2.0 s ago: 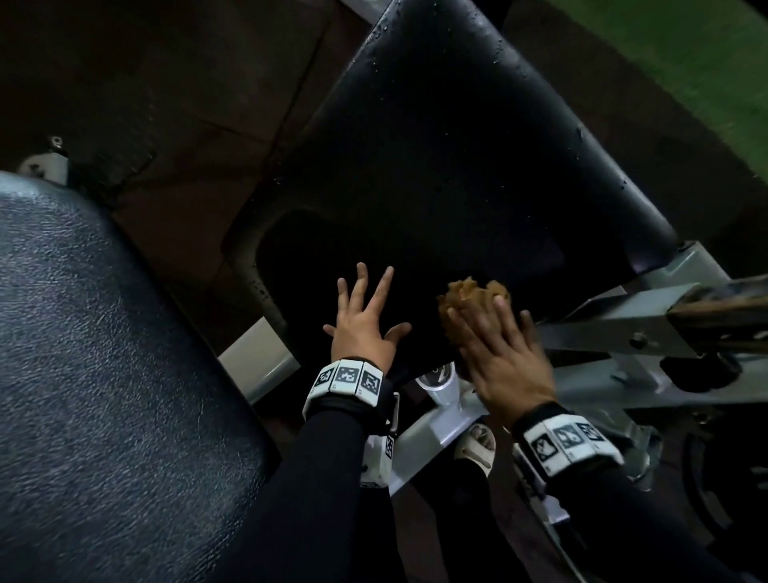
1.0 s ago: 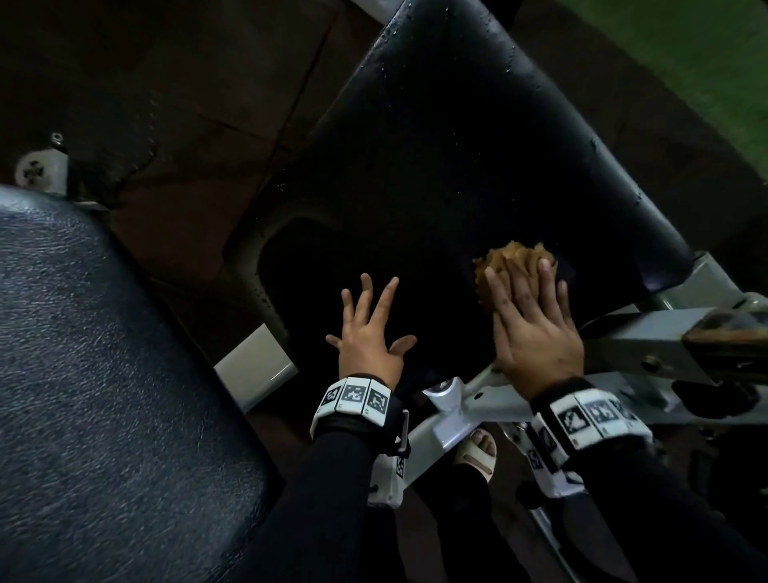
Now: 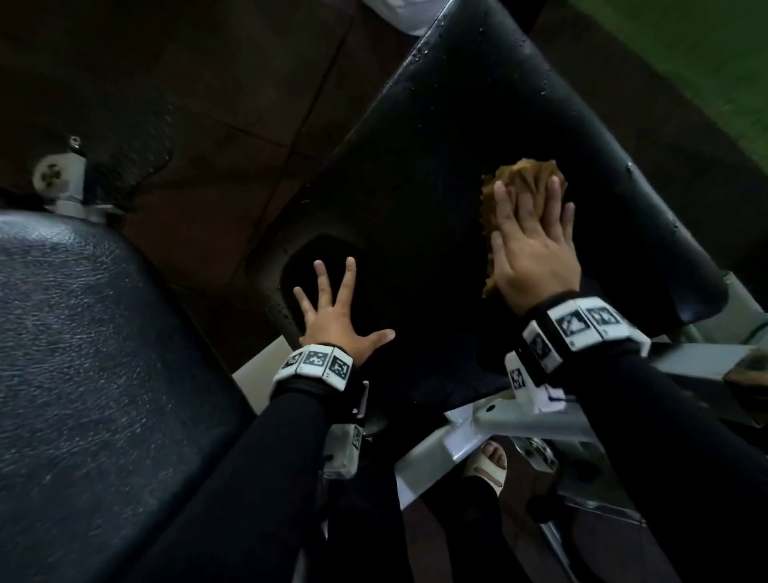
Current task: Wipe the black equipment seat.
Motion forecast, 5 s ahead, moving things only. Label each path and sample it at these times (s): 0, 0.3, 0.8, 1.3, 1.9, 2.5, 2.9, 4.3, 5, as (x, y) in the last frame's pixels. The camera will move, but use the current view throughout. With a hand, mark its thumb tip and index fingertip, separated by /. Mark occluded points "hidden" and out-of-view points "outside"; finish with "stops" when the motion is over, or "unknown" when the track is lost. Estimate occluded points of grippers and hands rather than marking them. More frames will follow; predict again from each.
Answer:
brown cleaning cloth: (520, 201) (407, 229) (497, 210) (435, 273) (410, 218) (463, 136) (350, 138) (420, 120) (410, 201)
right hand: (496, 234)/(503, 183) (399, 291)/(383, 236) (482, 257)/(481, 204) (453, 335)/(421, 287) (405, 279)/(385, 225) (453, 182)/(443, 128) (357, 195)/(326, 153) (431, 183)/(394, 121) (444, 245)/(393, 215)

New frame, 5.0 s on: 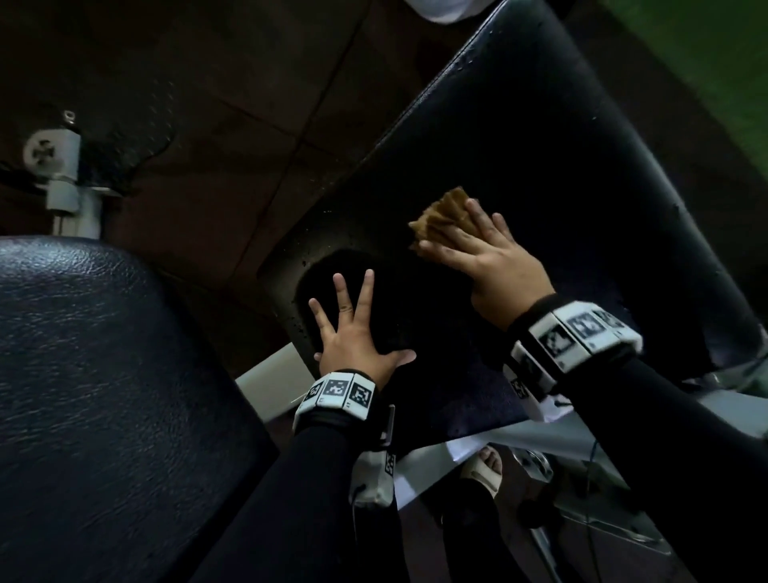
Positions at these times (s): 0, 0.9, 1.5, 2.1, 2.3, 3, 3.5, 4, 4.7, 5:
brown cleaning cloth: (443, 221) (679, 352) (736, 299) (719, 317) (750, 312) (748, 303) (638, 154) (677, 230) (651, 198) (636, 154)
right hand: (475, 270)/(423, 235) (643, 352)/(718, 353) (742, 280)/(744, 283) (673, 312)/(737, 289) (743, 285)/(764, 285) (721, 284)/(742, 265) (626, 135)/(643, 105) (640, 236)/(676, 192) (605, 215)/(638, 167) (600, 154)/(627, 114)

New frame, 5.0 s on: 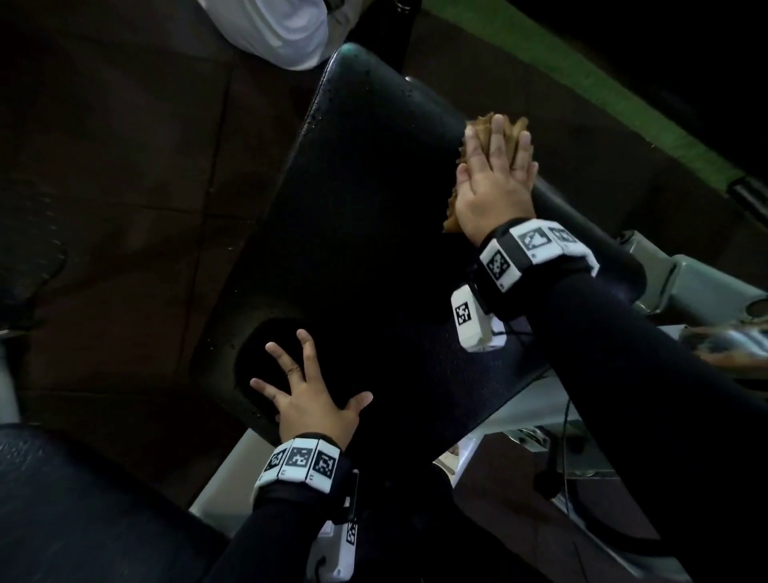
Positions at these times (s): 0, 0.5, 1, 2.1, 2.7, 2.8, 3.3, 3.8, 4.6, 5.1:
brown cleaning cloth: (487, 156) (455, 135) (329, 86) (346, 108) (328, 53) (319, 65) (388, 297) (439, 392) (445, 420) (368, 465)
left hand: (373, 396)/(305, 329) (374, 395)/(305, 328) (375, 396)/(303, 329) (375, 394)/(304, 329) (374, 394)/(301, 331) (374, 394)/(301, 331) (368, 395)/(300, 332) (382, 387)/(321, 369) (475, 418)/(428, 393) (360, 449)/(316, 446)
right hand: (458, 166)/(467, 126) (432, 166)/(460, 117) (319, 153)/(300, 116) (355, 177)/(330, 141) (336, 104)/(306, 90) (345, 127)/(308, 113) (430, 352)/(397, 344) (473, 344)/(469, 295) (446, 329)/(480, 245) (445, 327)/(479, 245)

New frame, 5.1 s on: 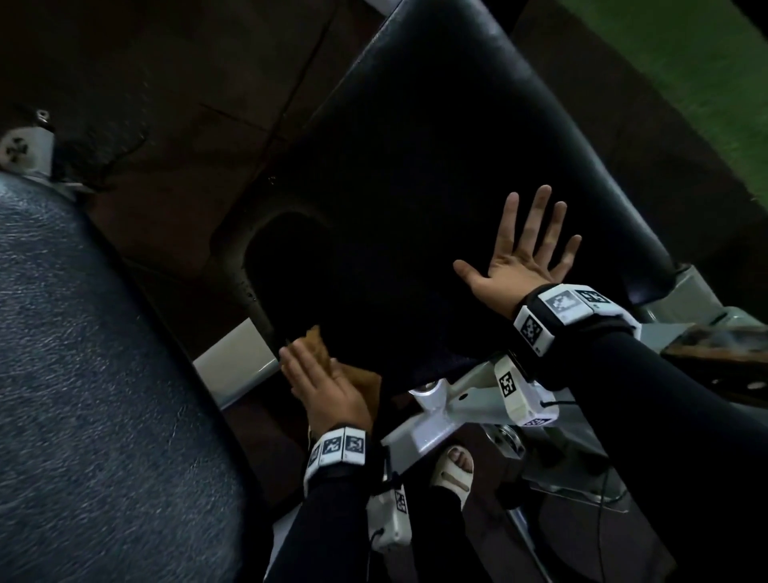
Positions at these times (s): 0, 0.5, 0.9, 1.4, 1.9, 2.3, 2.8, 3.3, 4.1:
brown cleaning cloth: (335, 374) (368, 332) (331, 364) (293, 302) (315, 361) (308, 302) (321, 180) (261, 273) (247, 264)
left hand: (333, 360)/(295, 342) (396, 337)/(358, 314) (330, 354)/(290, 345) (308, 289)/(270, 283) (317, 351)/(283, 340) (330, 297)/(291, 287) (347, 196)/(331, 162) (278, 272)/(250, 259) (265, 269)/(241, 256)

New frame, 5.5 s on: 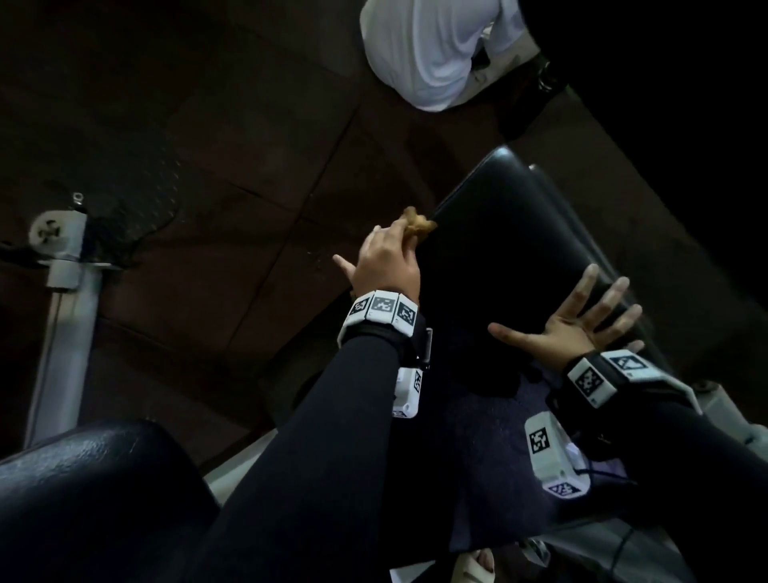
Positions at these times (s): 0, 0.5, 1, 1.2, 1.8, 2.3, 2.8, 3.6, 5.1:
brown cleaning cloth: (412, 227) (474, 165) (475, 170) (460, 186) (402, 237) (342, 293) (358, 275) (251, 364) (355, 544)
left hand: (409, 240)/(402, 218) (465, 166)/(471, 149) (499, 185)/(480, 158) (480, 189)/(464, 169) (424, 228)/(415, 223) (348, 300)/(345, 286) (363, 283)/(359, 273) (255, 365)/(251, 362) (352, 546)/(326, 522)
right hand: (489, 327)/(562, 282) (489, 324)/(545, 298) (490, 324)/(522, 305) (488, 321)/(538, 300) (487, 322)/(567, 278) (487, 323)/(560, 286) (489, 323)/(552, 289) (487, 322)/(574, 273) (522, 374)/(598, 301)

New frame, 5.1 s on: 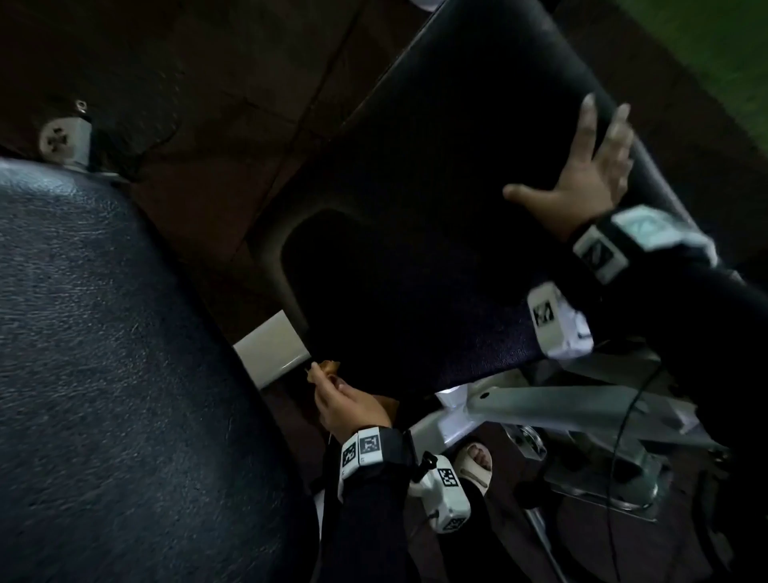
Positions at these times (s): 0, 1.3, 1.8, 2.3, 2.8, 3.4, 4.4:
brown cleaning cloth: (341, 382) (438, 277) (472, 296) (530, 369) (567, 350) (559, 355) (421, 394)
left hand: (338, 382)/(313, 363) (382, 297)/(388, 222) (384, 300)/(391, 227) (387, 297)/(385, 226) (385, 319)/(387, 226) (381, 334)/(390, 227) (382, 333)/(390, 228)
right hand: (504, 192)/(588, 98) (400, 319)/(445, 269) (474, 353)/(482, 288) (523, 379)/(566, 357) (563, 337)/(648, 334) (540, 338)/(630, 346) (397, 374)/(465, 382)

